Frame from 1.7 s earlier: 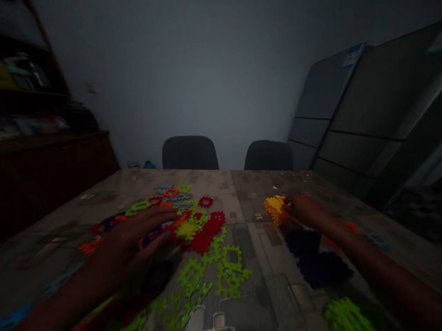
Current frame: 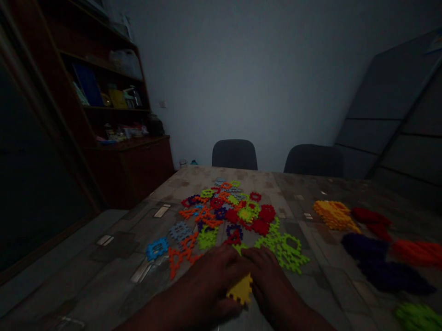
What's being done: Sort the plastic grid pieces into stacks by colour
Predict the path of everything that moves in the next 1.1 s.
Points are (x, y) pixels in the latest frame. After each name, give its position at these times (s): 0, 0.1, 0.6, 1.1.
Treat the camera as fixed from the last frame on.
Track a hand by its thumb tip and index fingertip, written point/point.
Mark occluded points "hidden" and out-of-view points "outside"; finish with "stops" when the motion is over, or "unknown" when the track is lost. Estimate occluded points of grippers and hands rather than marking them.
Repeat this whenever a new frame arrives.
yellow solid square piece: (240, 291) (247, 304) stops
left hand: (241, 308)/(250, 277) (247, 328)/(252, 295) (230, 277)/(235, 274) (196, 229)/(202, 227)
right hand: (251, 276)/(236, 263) (258, 264)/(243, 257) (247, 224)/(245, 211) (252, 232)/(251, 218)

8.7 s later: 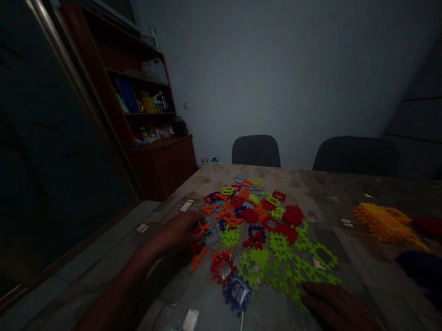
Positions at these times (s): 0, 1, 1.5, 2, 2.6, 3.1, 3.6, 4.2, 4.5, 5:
purple square frame piece: (237, 293) (237, 293) (252, 284) (288, 277) stops
red toothed ring piece: (223, 267) (223, 267) (223, 267) (221, 265) (240, 271) (240, 270) (240, 270) (240, 270) (240, 270) (242, 273)
orange triangle piece: (198, 255) (205, 266) (202, 263) (212, 254) (220, 260) (221, 260) (221, 259) (222, 257) (224, 262) (216, 272)
left hand: (199, 237)/(202, 230) (195, 270)/(203, 265) (198, 270)/(203, 262) (205, 267)/(209, 252) (212, 257)/(223, 241) (215, 258)/(226, 250) (213, 258)/(217, 256) (221, 263)/(218, 256) (218, 269)/(220, 265) (210, 285)/(222, 271)

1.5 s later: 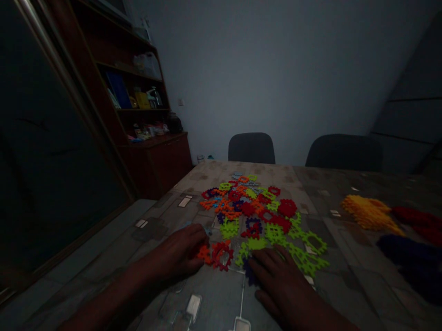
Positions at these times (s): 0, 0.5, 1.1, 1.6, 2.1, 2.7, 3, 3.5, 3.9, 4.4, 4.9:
purple square frame piece: (250, 270) (283, 263) stops
red toothed ring piece: (222, 256) (221, 255) (239, 259) (238, 259) (238, 259) (238, 259) (238, 259) (240, 261) stops
orange triangle piece: (203, 254) (212, 246) (220, 250) (221, 250) (220, 250) (222, 248) (223, 252) (217, 261) (208, 264) stops
orange triangle piece: hidden hidden hidden hidden hidden hidden hidden (230, 215) (225, 215) (211, 250) (211, 258)
left hand: (200, 260)/(203, 253) (206, 257)/(209, 244) (212, 248)/(223, 233) (215, 249)/(226, 241) (213, 249)/(217, 247) (221, 253)/(217, 247) (218, 259)/(220, 255) (211, 273)/(222, 260) (202, 244)/(210, 230) (192, 235)/(200, 231) (196, 250)/(203, 250)
right hand: (255, 290)/(246, 265) (230, 311)/(218, 269) (247, 300)/(234, 272) (253, 300)/(235, 273) (248, 302)/(235, 272) (250, 301)/(235, 272) (251, 302)/(235, 272) (248, 255)/(239, 251) (232, 222)/(229, 221) (218, 242)/(210, 241) (223, 239)/(215, 240)

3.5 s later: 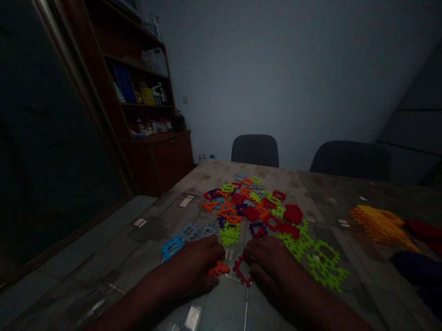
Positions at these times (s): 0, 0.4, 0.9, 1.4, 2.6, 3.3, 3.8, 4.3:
orange triangle piece: (219, 268) (209, 272) (209, 272) (209, 272) (209, 272) (210, 275) (211, 288) (209, 285)
orange triangle piece: (233, 219) (229, 219) (213, 256) (212, 265) (216, 253) (210, 268) (211, 274) (210, 273)
left hand: (212, 282)/(224, 268) (203, 249)/(212, 234) (193, 239)/(202, 234) (197, 256)/(204, 255) (215, 251)/(214, 252) (207, 237)/(210, 236) (202, 242)/(207, 250) (203, 248)/(207, 259)
right hand: (253, 264)/(242, 259) (235, 227)/(231, 225) (221, 248)/(212, 246) (226, 245)/(217, 245) (226, 253)/(224, 257) (221, 271)/(226, 277) (221, 292)/(217, 272) (221, 293)/(215, 281)

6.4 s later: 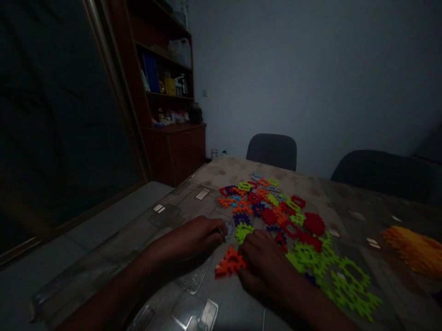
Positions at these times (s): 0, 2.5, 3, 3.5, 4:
orange triangle piece: (230, 266) outside outside outside outside
orange triangle piece: (231, 260) outside outside outside outside
right hand: (246, 272)/(243, 267) outside outside outside outside/(440, 328)

